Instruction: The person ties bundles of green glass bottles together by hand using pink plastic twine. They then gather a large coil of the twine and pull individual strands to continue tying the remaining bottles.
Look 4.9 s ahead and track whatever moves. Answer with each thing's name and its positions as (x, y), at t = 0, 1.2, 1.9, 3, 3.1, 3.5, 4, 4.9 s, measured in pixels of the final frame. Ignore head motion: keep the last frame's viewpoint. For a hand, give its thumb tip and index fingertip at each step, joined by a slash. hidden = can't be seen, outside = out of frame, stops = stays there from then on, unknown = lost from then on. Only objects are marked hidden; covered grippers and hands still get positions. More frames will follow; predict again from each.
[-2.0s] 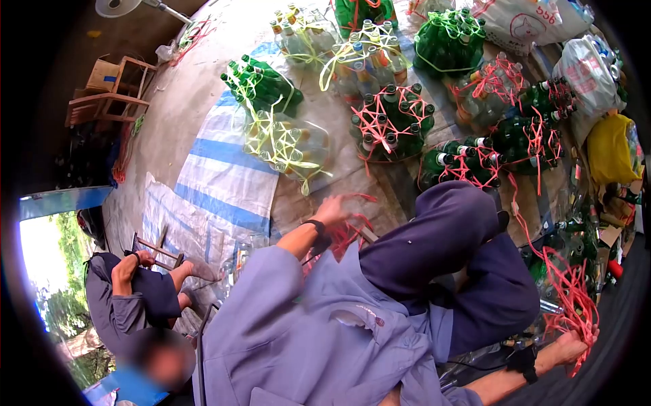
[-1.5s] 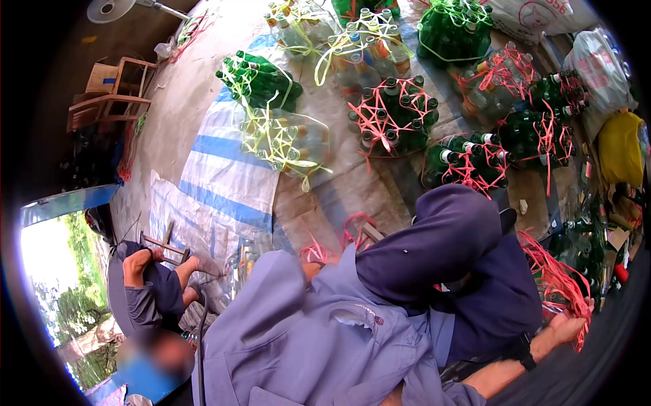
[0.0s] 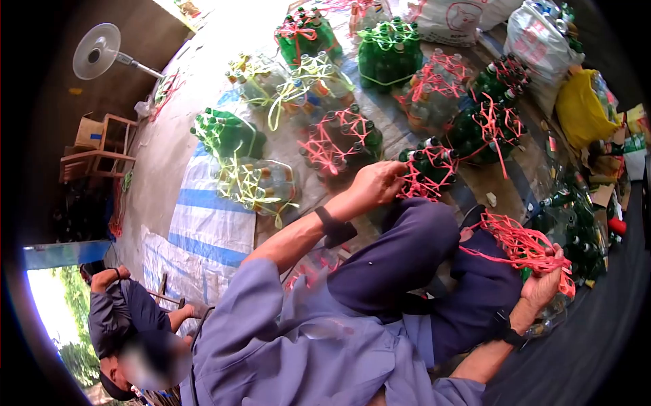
coil of pink plastic twine: (527, 249) (527, 249) (527, 244) (516, 248) (516, 247) (511, 241) (503, 228) (504, 232)
green bottle bundle tied with pink twine: (428, 170) (427, 174) (420, 182) (354, 213) (342, 216) (314, 229) (293, 239) (294, 239)
left hand: (401, 178)/(404, 166) (422, 191)/(428, 175) (417, 196)/(423, 180) (339, 236)/(345, 224) (326, 235)/(332, 224) (291, 249)/(294, 238) (269, 258)/(274, 247) (271, 261)/(284, 242)
right hand: (562, 252)/(557, 243) (553, 250)/(547, 244) (544, 246)/(539, 240) (530, 250)/(527, 246) (531, 251)/(526, 247) (524, 244)/(520, 239) (511, 233)/(509, 232) (516, 243)/(517, 234)

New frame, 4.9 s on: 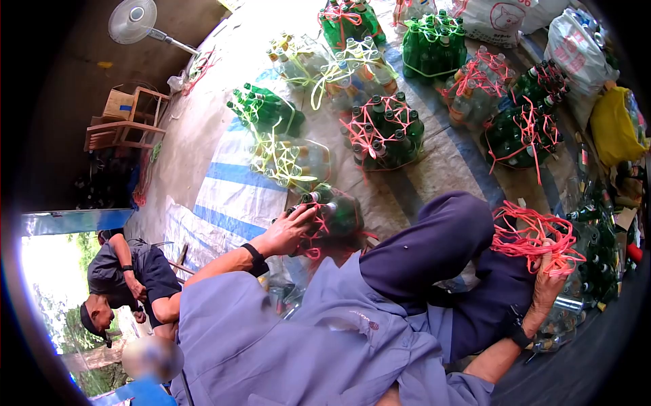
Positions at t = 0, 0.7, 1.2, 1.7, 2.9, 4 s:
coil of pink plastic twine: (535, 236) (536, 241) (557, 262) (548, 264) (530, 228) (523, 218)
green bottle bundle tied with pink twine: (325, 220) (327, 221) (312, 222) stops
clear bottle bundle tied with yellow-green twine: (290, 162) (290, 162) (290, 162) (290, 162) (293, 163) (283, 174)
left hand: (300, 240)/(317, 221) (340, 217)/(347, 204) (372, 227)/(379, 215) (372, 235)/(378, 223) (267, 176)/(270, 148) (275, 189)/(265, 184)
right hand: (544, 249)/(547, 241) (540, 254)/(543, 250) (574, 258)/(569, 257) (568, 259)/(567, 254) (546, 241)/(549, 228) (535, 228)/(537, 224)

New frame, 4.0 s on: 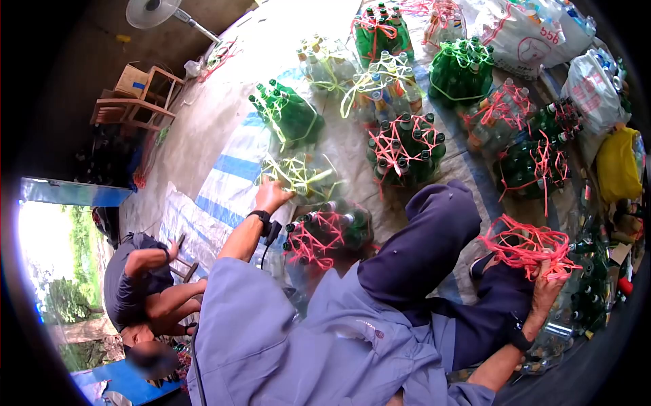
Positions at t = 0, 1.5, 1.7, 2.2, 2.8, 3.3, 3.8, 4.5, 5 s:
coil of pink plastic twine: (531, 248) (521, 230) (523, 231) (522, 227) (521, 231) (520, 231) (517, 233) (515, 238) (517, 239)
green bottle bundle tied with pink twine: (328, 234) (328, 234) (328, 234) (328, 234) (334, 227) (333, 230) (329, 226) (330, 225) (324, 221)
clear bottle bundle tied with yellow-green twine: (300, 178) (293, 166) stops
left hand: (292, 193)/(282, 186) (296, 154)/(299, 142) (299, 148)/(300, 135) (311, 187)/(304, 167) (314, 227)/(314, 205) (314, 220)/(315, 208) (303, 217)/(297, 205) (297, 220)/(296, 223) (294, 211)/(293, 210)
right hand: (541, 257)/(543, 253) (530, 242)/(533, 239) (533, 242)/(533, 242) (531, 239)/(531, 237) (529, 239)/(531, 242) (529, 242)/(531, 243) (528, 247)/(529, 246) (530, 257)/(532, 260) (531, 255)/(533, 260)

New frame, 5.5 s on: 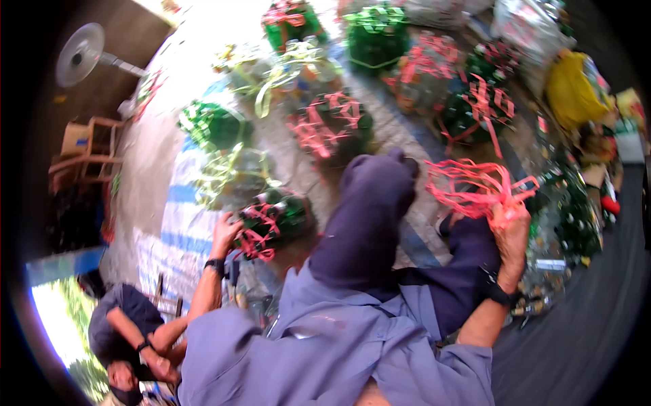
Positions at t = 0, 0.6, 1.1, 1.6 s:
coil of pink plastic twine: (482, 189) (560, 243) (558, 319) (587, 233)
left hand: (240, 225)/(239, 215) (279, 187)/(280, 175) (327, 174)/(330, 165) (350, 182)/(351, 164)
right hand: (498, 201)/(500, 208) (581, 264)/(575, 260) (570, 340)/(567, 337) (583, 215)/(583, 206)

